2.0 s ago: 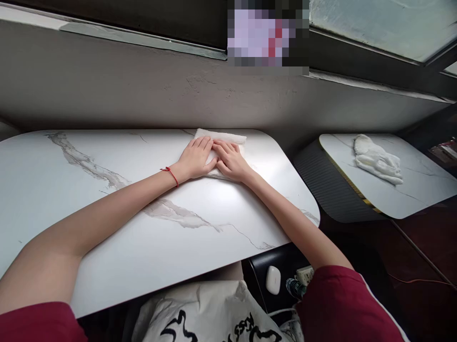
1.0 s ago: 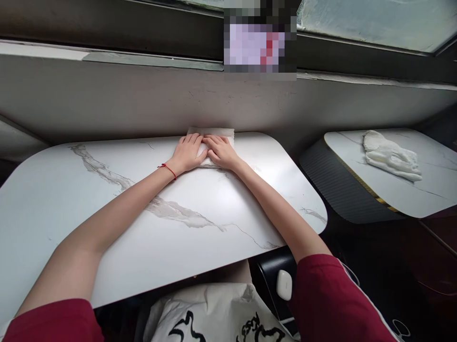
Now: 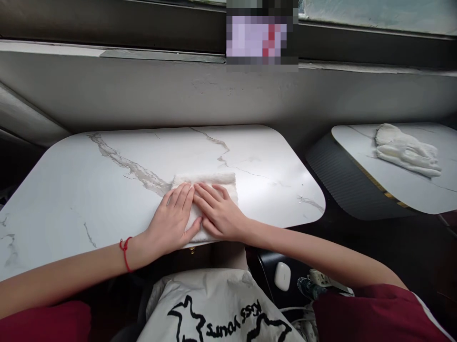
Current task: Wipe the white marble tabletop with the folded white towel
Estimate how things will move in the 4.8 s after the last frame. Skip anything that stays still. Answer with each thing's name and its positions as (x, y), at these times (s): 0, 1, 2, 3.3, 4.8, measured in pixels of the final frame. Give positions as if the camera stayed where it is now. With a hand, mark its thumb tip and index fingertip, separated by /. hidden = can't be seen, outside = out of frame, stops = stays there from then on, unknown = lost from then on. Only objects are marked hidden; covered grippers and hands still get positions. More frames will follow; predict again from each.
folded white towel: (204, 204) (180, 145) (176, 143) (132, 184) (135, 142)
left hand: (199, 215)/(196, 187) (174, 148)/(174, 136) (170, 148)/(171, 138) (123, 189)/(120, 172) (127, 147)/(127, 138)
right hand: (199, 217)/(185, 195) (176, 149)/(169, 141) (173, 147)/(167, 139) (124, 190)/(115, 178) (130, 147)/(123, 140)

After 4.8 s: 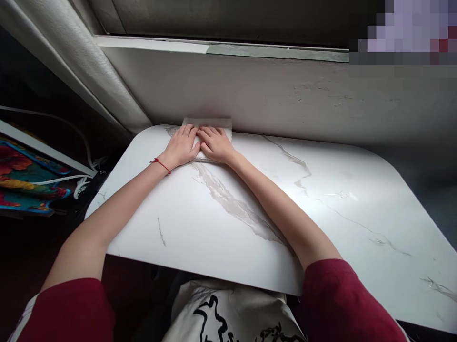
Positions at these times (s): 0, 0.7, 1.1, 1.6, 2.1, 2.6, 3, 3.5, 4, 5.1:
folded white towel: (206, 139) (156, 205) (133, 218) (134, 192) (169, 147) (178, 138) (178, 140) (178, 167) (179, 220) (200, 164)
left hand: (199, 144)/(199, 132) (147, 215)/(145, 192) (122, 232)/(119, 210) (123, 201)/(121, 183) (162, 152)/(160, 140) (171, 141)/(170, 131) (170, 144)/(171, 134) (169, 175)/(168, 160) (167, 234)/(164, 208) (191, 166)/(191, 149)
right hand: (201, 144)/(195, 135) (147, 217)/(140, 199) (121, 235)/(115, 217) (125, 203)/(118, 188) (165, 152)/(158, 142) (176, 141)/(168, 134) (173, 145)/(167, 137) (172, 176)/(165, 162) (168, 240)/(159, 216) (193, 172)/(187, 155)

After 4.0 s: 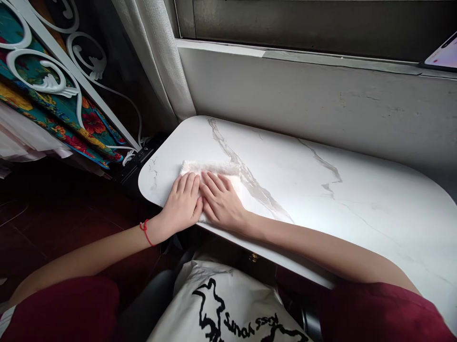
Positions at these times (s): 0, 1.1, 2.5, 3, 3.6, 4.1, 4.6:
folded white towel: (210, 189) (233, 150) (249, 134) (260, 148) (282, 194) (288, 212) (290, 171)
left hand: (199, 197)/(199, 177) (226, 149)/(227, 136) (244, 132)/(247, 126) (253, 147)/(257, 138) (276, 197)/(282, 179) (282, 215)/(287, 192) (286, 170)/(288, 158)
right hand: (200, 201)/(195, 181) (227, 155)/(223, 140) (244, 137)/(240, 128) (252, 151)/(249, 140) (276, 205)/(272, 180) (280, 221)/(277, 192) (285, 175)/(280, 158)

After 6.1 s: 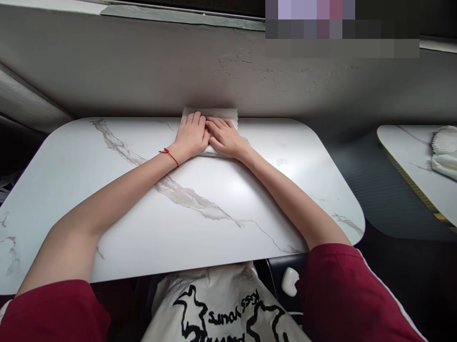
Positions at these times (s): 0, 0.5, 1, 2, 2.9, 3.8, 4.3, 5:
folded white towel: (210, 132) (239, 166) (263, 216) (254, 136) (255, 129) (285, 179) (320, 209) (309, 156)
left hand: (206, 130)/(206, 123) (235, 168)/(236, 149) (260, 227)/(264, 197) (248, 135)/(249, 122) (252, 129)/(249, 121) (281, 184)/(286, 163) (316, 213)/(320, 190) (307, 157)/(307, 141)
right hand: (209, 136)/(199, 124) (235, 174)/(229, 154) (258, 235)/(258, 202) (247, 141)/(243, 126) (253, 134)/(244, 121) (280, 189)/(280, 164) (315, 218)/(320, 191) (305, 162)/(299, 144)

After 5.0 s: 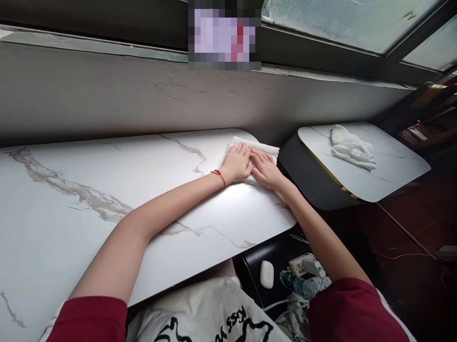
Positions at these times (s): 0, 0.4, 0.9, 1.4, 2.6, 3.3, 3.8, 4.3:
folded white towel: (252, 161) (234, 144) (230, 142) (233, 153) (240, 204) (200, 149) stops
left hand: (251, 163)/(249, 149) (232, 144)/(228, 134) (231, 141)/(227, 133) (230, 155)/(228, 143) (241, 205)/(238, 183) (197, 148)/(193, 139) stops
right hand: (250, 167)/(243, 153) (234, 147)/(225, 138) (234, 142)/(223, 136) (234, 157)/(226, 146) (243, 210)/(232, 189) (200, 151)/(191, 142) stops

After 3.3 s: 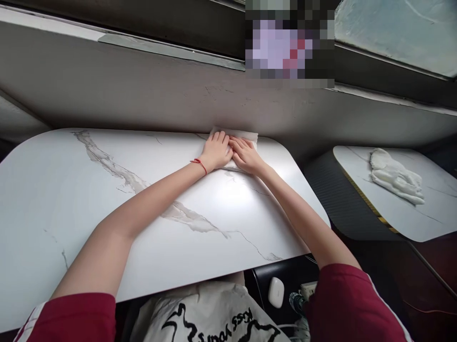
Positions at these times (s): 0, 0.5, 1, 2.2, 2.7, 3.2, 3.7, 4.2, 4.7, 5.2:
folded white towel: (233, 150) (234, 150) (234, 150) (223, 220) (192, 179) (184, 152) (181, 148) (181, 148) (177, 155) (156, 201)
left hand: (231, 149)/(227, 140) (228, 147)/(226, 138) (228, 148)/(227, 137) (210, 222)/(215, 197) (183, 181)/(182, 162) (178, 154)/(176, 141) (175, 148)/(173, 137) (175, 148)/(172, 137) (166, 160)/(163, 146) (142, 211)/(139, 189)
right hand: (233, 153)/(225, 142) (232, 150)/(223, 141) (231, 151)/(224, 142) (209, 231)/(206, 205) (182, 186)/(179, 170) (180, 156)/(174, 145) (178, 149)/(170, 140) (178, 150)/(170, 141) (170, 160)/(163, 149) (147, 211)/(138, 192)

